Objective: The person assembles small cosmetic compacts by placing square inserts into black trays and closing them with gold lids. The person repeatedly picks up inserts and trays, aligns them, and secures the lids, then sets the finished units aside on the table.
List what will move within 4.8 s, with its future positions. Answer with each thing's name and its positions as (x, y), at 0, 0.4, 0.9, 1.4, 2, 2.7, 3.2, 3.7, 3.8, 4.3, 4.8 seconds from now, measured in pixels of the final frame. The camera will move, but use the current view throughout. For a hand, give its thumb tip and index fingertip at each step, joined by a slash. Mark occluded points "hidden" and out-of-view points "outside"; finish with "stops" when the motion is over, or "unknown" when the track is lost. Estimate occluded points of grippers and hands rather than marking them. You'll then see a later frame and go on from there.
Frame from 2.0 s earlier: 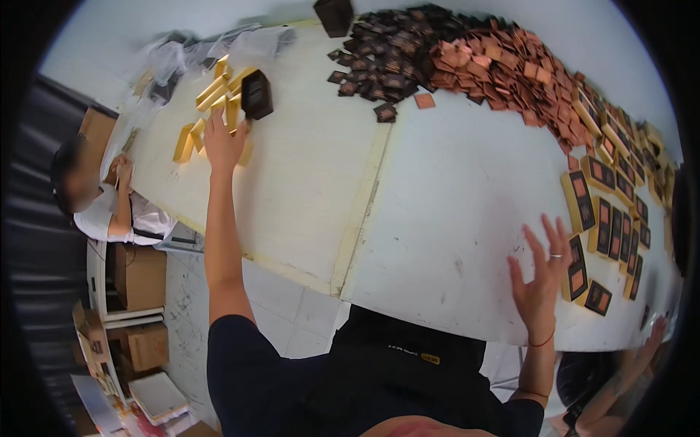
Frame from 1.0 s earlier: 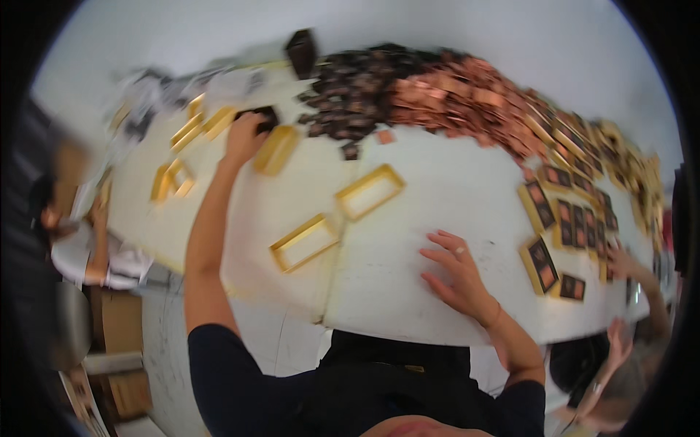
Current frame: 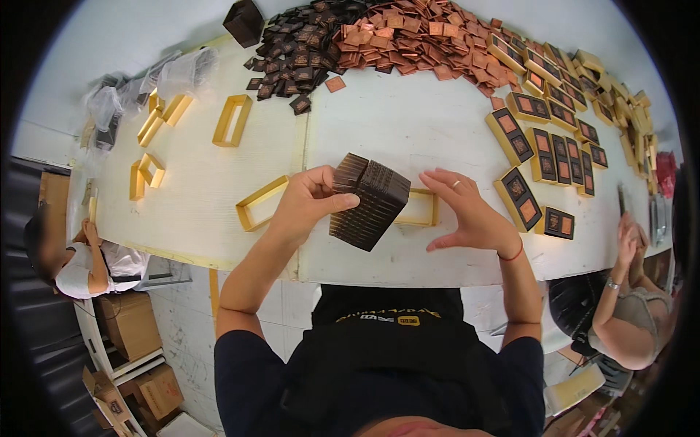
stack of black trays: (369, 202) (356, 223) (307, 151) (307, 151) (307, 151) (307, 151) (307, 151) (317, 127) (323, 120) (354, 104) (354, 104)
gold rectangular box shell: (413, 208) (413, 208) (413, 208) (404, 201) (417, 217) (417, 219) (457, 189) (468, 188) stops
gold rectangular box shell: (266, 203) (266, 203) (266, 203) (266, 203) (266, 203) (266, 203) (266, 203) (266, 203) (266, 203) (276, 207) (285, 211)
black two-slot tray: hidden (288, 143) (423, 200) (431, 207) (420, 216) (419, 218) (457, 188) (469, 187) stops
black two-slot tray: hidden hidden hidden hidden hidden hidden hidden hidden hidden (270, 165) (293, 210)
left hand: (351, 194)/(345, 182) (260, 167)/(254, 147) (380, 214)/(381, 184) (395, 221)/(417, 184) (404, 235)/(419, 197) (408, 235)/(431, 199) (267, 224)/(236, 181) (293, 150)/(279, 122) (299, 148)/(285, 119) (248, 178)/(255, 159) (294, 223)/(279, 187)
right hand: (428, 241)/(421, 177) (383, 240)/(377, 181) (415, 221)/(430, 173) (424, 229)/(424, 209) (396, 238)/(409, 215) (429, 245)/(428, 216) (423, 210)/(428, 179) (317, 152)/(328, 141) (322, 145)/(339, 126) (269, 185)/(278, 139) (310, 226)/(297, 202)

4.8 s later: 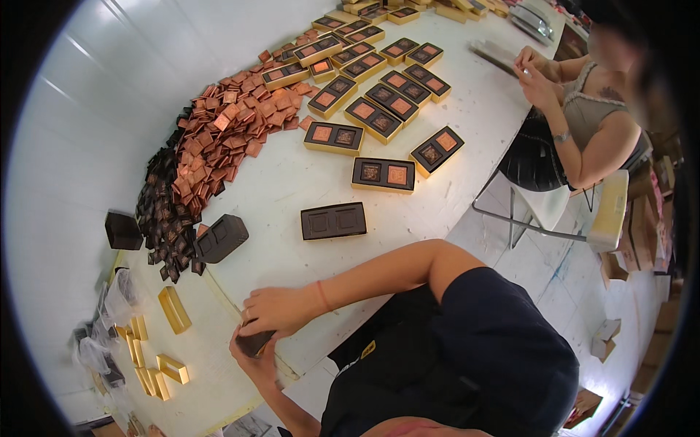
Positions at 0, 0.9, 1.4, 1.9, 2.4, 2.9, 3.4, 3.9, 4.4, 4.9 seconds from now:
stack of black trays: (221, 238) (221, 238) (221, 238) (222, 249) (217, 267) (229, 266) (223, 260) stops
gold rectangular box shell: (255, 341) (284, 319) (270, 251) (269, 230) stops
gold rectangular box shell: (174, 309) (174, 309) (174, 309) (174, 309) (174, 309) (173, 309) (265, 324) (304, 319) (310, 310) (315, 307)
black two-slot tray: (255, 339) (284, 318) (269, 247) (269, 227) stops
black two-slot tray: hidden hidden hidden hidden hidden hidden (242, 300) (310, 314) (315, 308) (316, 306)
left hand: (270, 342)/(238, 329) (300, 322)/(266, 304) (228, 271)/(214, 260) (228, 266)/(202, 246) (210, 279)/(185, 253) (186, 284)/(163, 287) (277, 339)/(238, 330) (322, 327)/(278, 308) (327, 323)/(291, 303) (329, 324)/(290, 303)
right hand: (274, 338)/(250, 333) (293, 322)/(271, 307) (292, 269)/(268, 264) (241, 258)/(212, 236) (216, 251)/(212, 252) (245, 263)/(245, 261) (230, 283)/(224, 286) (284, 293)/(279, 296) (318, 290)/(298, 296) (331, 297)/(295, 297)

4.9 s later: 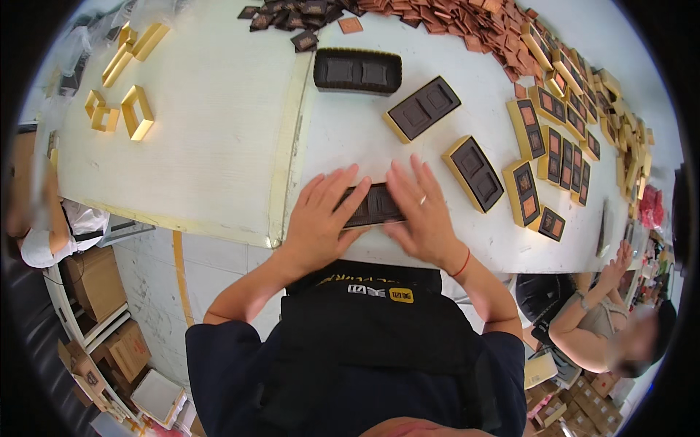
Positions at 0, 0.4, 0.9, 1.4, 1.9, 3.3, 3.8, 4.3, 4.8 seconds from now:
stack of black trays: (358, 71) (358, 71) (362, 78) (362, 84) (362, 84) (362, 84) (357, 78) (372, 64) (400, 64)
gold rectangular box shell: (372, 205) (422, 170) (447, 178) stops
gold rectangular box shell: (137, 113) (134, 115) (237, 148) (338, 194) (341, 202) (330, 210) (379, 196) stops
gold rectangular box shell: (105, 118) (105, 118) (105, 118) (105, 118) (105, 118) (105, 118) (141, 110) (259, 136) (285, 136)
black two-slot tray: (372, 204) (426, 166) (449, 177) stops
black two-slot tray: hidden hidden hidden (366, 189) (338, 202) (330, 209) (380, 196) stops
left hand: (362, 230)/(367, 181) (163, 116)/(123, 119) (242, 175)/(200, 141) (325, 216)/(301, 160) (332, 223)/(329, 174) (258, 167)/(234, 127) (156, 107)/(148, 116) (257, 163)/(242, 112) (286, 156)/(279, 106)
right hand: (395, 213)/(379, 182) (416, 173)/(408, 135) (371, 94)/(368, 91) (387, 171)/(366, 163) (352, 161)/(340, 155) (359, 214)/(337, 194) (365, 124)/(355, 98) (366, 86)/(369, 88) (320, 111)/(319, 92)

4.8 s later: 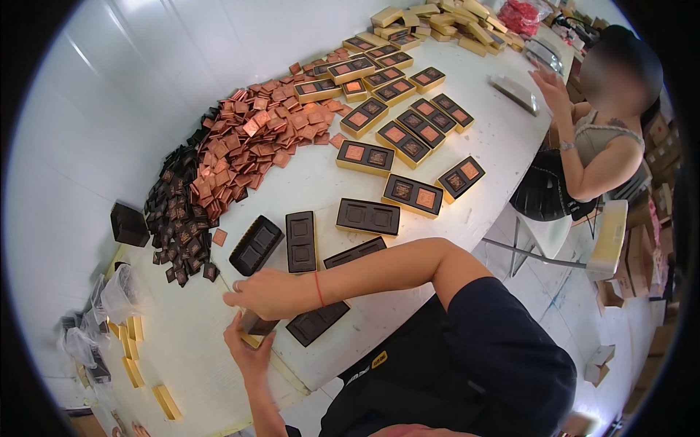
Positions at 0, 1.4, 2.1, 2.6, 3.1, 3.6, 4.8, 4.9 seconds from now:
stack of black trays: (256, 246) (256, 246) (250, 238) (261, 235) (268, 232) stops
gold rectangular box shell: (166, 402) (166, 402) (164, 406) (196, 342) (212, 340) (218, 341) (225, 337) (226, 335)
black two-slot tray: hidden hidden hidden hidden (219, 314) (225, 328) stops
left hand: (271, 337)/(237, 316) (281, 331)/(248, 314) (175, 381)/(156, 392) (226, 340)/(214, 340) (236, 345)/(195, 328) (249, 335)/(200, 324) (250, 341)/(223, 343) (250, 340)/(223, 343)
right hand: (249, 307)/(237, 299) (288, 305)/(261, 295) (274, 244)/(254, 237) (280, 237)/(279, 231) (213, 301)/(209, 298) (200, 324)/(208, 318) (211, 308)/(217, 300) (214, 309)/(219, 301)

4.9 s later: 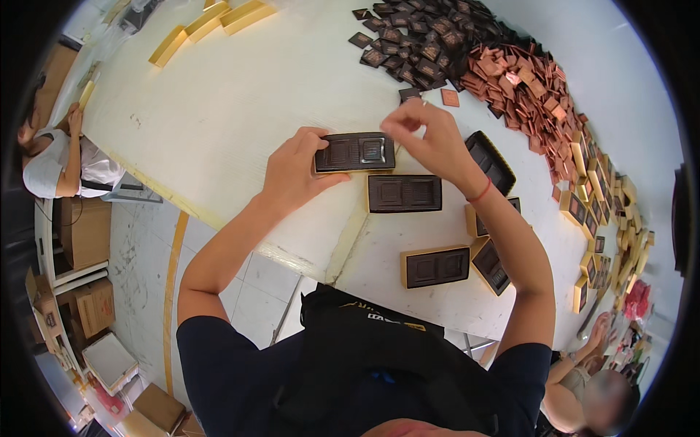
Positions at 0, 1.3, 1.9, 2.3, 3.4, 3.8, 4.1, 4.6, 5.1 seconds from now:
stack of black trays: (491, 163) (484, 161) hidden hidden (489, 146) (484, 167) (483, 166) (478, 168) (470, 172)
gold rectangular box shell: (247, 16) (239, 44) (320, 95) (323, 99) (325, 105) (317, 117) stops
gold rectangular box shell: (167, 46) (167, 46) (167, 46) (167, 46) (167, 46) (167, 46) (169, 47) (254, 187) (328, 230)
black two-slot tray: (354, 152) (352, 168) stops
black two-slot tray: hidden hidden (360, 89) (335, 94) (325, 101) (318, 114) stops
black two-slot tray: hidden hidden hidden hidden hidden hidden hidden (457, 154) (366, 229)
left hand: (343, 177)/(323, 146) (227, 69)/(220, 71) (315, 117)/(311, 78) (326, 123)/(316, 76) (327, 124)/(323, 90) (236, 50)/(227, 37) (202, 44)/(195, 38) (250, 218)/(241, 206) (330, 258)/(298, 206)
right hand: (382, 126)/(390, 126) (484, 190)/(492, 188) (364, 75)/(362, 70) (329, 69)/(342, 78) (341, 76)/(329, 74) (485, 182)/(497, 171) (490, 192)/(497, 190) (473, 188)/(486, 165) (380, 219)/(365, 210)

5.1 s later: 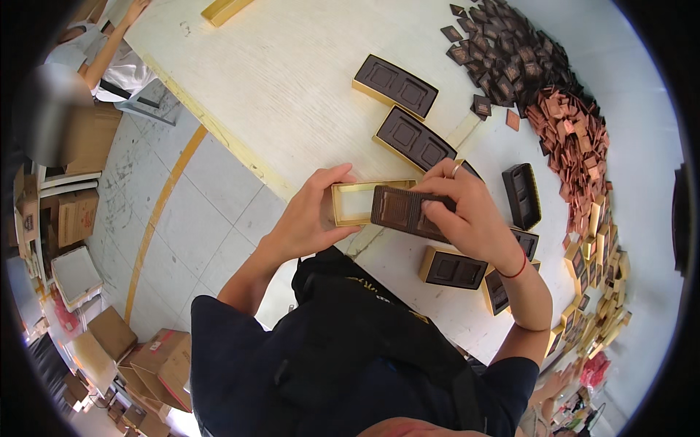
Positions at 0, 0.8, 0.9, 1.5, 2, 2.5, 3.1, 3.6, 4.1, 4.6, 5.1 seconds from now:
gold rectangular box shell: (226, 10) (226, 10) (226, 10) (226, 10) (335, 85) (349, 124) (334, 129) (328, 129) (338, 128) (339, 128) (348, 146)
black two-slot tray: (413, 213) (373, 209) (368, 210) (374, 213) stops
black two-slot tray: hidden hidden hidden hidden hidden (516, 146) (381, 136) (334, 130) (340, 127) (340, 126) (348, 145)
left hand: (355, 231)/(347, 167) (360, 233)/(368, 184) (360, 232)/(368, 191) (248, 34)/(231, 9) (307, 104)/(304, 81) (321, 149)/(298, 88) (334, 159)/(323, 94) (341, 155)/(342, 109) (338, 155)/(341, 106) (337, 154)/(340, 114) (311, 44)/(299, 11)
right hand: (428, 208)/(413, 194) (365, 190)/(363, 173) (358, 197)/(361, 176) (514, 210)/(529, 188) (517, 206)/(518, 200) (516, 157)/(520, 132) (365, 110)/(370, 117) (337, 83)/(344, 87) (378, 150)/(372, 115) (379, 141)/(369, 111) (480, 156)/(481, 125)

